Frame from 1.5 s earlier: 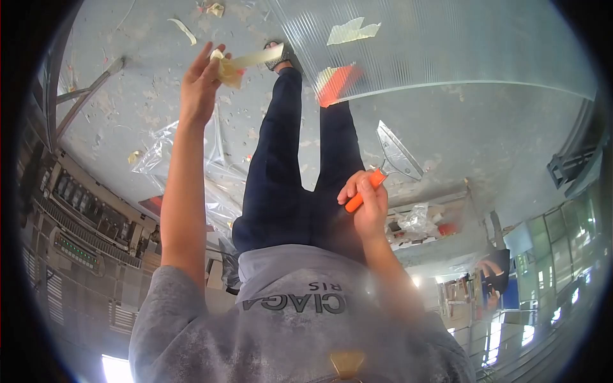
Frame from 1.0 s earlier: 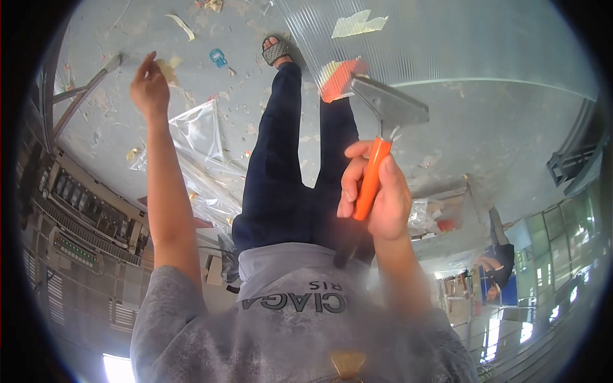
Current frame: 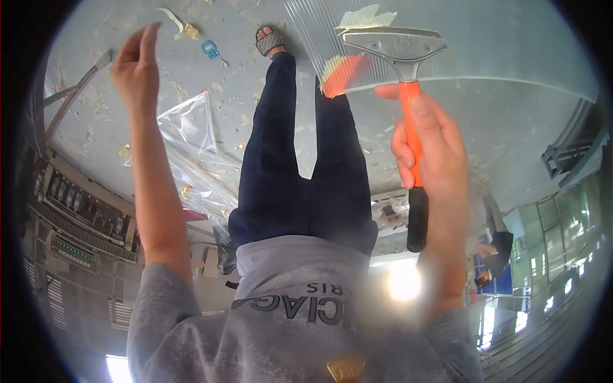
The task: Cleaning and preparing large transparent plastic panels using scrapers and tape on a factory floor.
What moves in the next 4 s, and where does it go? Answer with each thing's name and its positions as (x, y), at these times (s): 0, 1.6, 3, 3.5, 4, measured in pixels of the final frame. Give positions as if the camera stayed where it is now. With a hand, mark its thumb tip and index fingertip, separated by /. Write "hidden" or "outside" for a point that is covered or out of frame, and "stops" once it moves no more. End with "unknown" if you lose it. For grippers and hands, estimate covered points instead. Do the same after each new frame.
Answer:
orange-handled scraper: (412, 120) hidden (552, 32) hidden hidden
left hand: (154, 31)/(155, 26) (358, 6)/outside (302, 18)/(355, 26) (298, 21)/(347, 33) (296, 26)/(338, 32)

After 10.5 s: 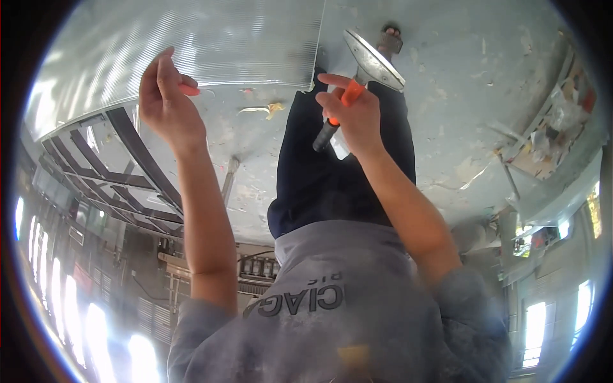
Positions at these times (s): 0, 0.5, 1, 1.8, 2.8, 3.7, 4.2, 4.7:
orange-handled scraper: (351, 94) (335, 75) (335, 80) (378, 61) (344, 118) (385, 114) hidden hidden
orange corner protector with tape: (188, 89) (248, 90) (252, 84) stops
left hand: (165, 64)/(174, 56) (264, 110)/(261, 86) (275, 123)/(271, 117) (212, 120)/(216, 110) outside (300, 158)/(296, 159) (265, 74)/(260, 67) (241, 53)/(251, 52)
right hand: (318, 95)/(320, 84) (322, 65)/(319, 71) (313, 80)/(312, 72) (359, 65)/(374, 56) (340, 120)/(345, 111) (379, 111)/(376, 114) (461, 128)/(461, 134) (485, 100)/(486, 102)

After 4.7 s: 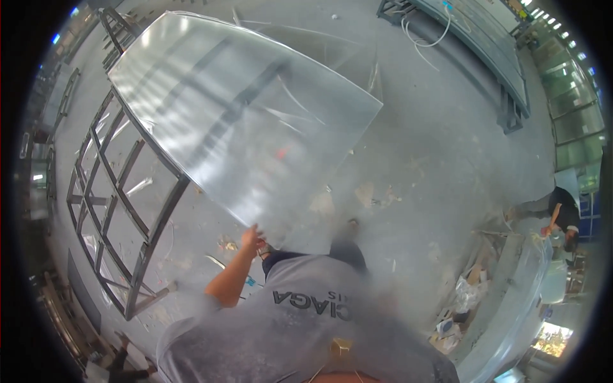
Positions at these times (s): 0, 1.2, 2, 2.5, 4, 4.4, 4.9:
orange-handled scraper: hidden (392, 120) (384, 113) (391, 117) (369, 103) (349, 95) (356, 91)
left hand: (256, 225)/(258, 228) (293, 117)/(273, 121) (295, 117)/(276, 121) unknown
right hand: (379, 294)/(380, 295) (394, 118)/(390, 120) (381, 109)/(378, 115) (391, 113)/(386, 119) (362, 98)/(356, 103) (352, 92)/(347, 98) (349, 87)/(345, 91)

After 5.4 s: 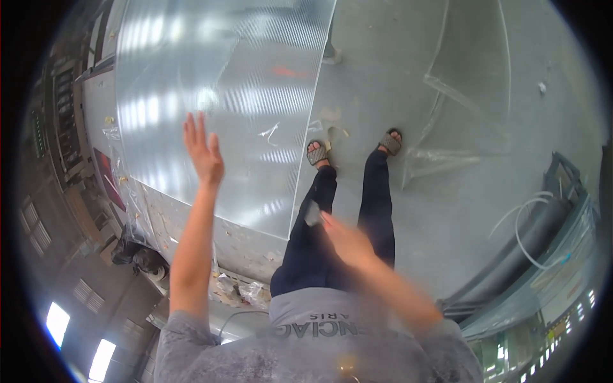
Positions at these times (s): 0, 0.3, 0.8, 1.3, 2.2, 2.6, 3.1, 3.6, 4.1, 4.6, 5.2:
orange-handled scraper: (326, 223) (465, 176) (447, 156) (495, 117) hidden hidden hidden hidden hidden hidden hidden
left hand: (224, 135)/(207, 113) (380, 226)/(386, 215) (305, 78)/(257, 50) (340, 52)/(303, 16) outside unknown
right hand: (333, 220)/(330, 206) (461, 174)/(458, 166) (442, 156)/(446, 172) (483, 113)/(481, 124) unknown

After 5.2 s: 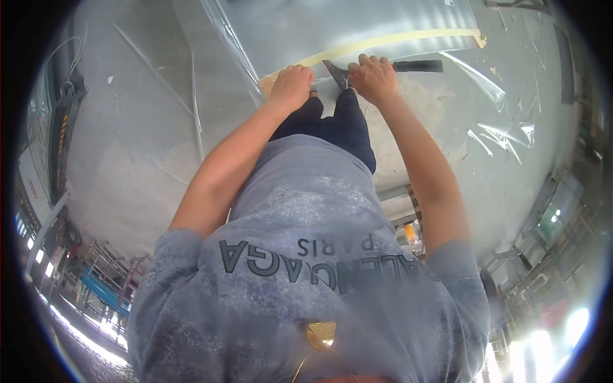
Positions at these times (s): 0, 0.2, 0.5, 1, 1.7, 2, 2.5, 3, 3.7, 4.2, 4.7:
orange-handled scraper: (375, 69) (379, 59) (360, 38) (339, 38) (338, 34) (329, 35) (370, 34) (353, 47) (353, 58) (346, 34) (352, 14)
left hand: (311, 81)/(310, 81) (312, 82)/(311, 80) (312, 83)/(311, 82) (308, 85)/(307, 85) (310, 88)/(306, 84) (311, 88)/(306, 85) (318, 87)/(314, 83) (315, 86)/(312, 84) (290, 95)/(287, 93) (245, 90)/(219, 108) (304, 98)/(290, 76)
right hand: (351, 74)/(356, 72) (356, 70)/(364, 67) (345, 64)/(356, 56) (336, 63)/(340, 51) (333, 69)/(339, 56) (337, 68)/(339, 54) (356, 60)/(368, 51) (337, 73)/(349, 64) (331, 78)/(342, 72) (318, 39)/(333, 38) (331, 7)/(345, 11)

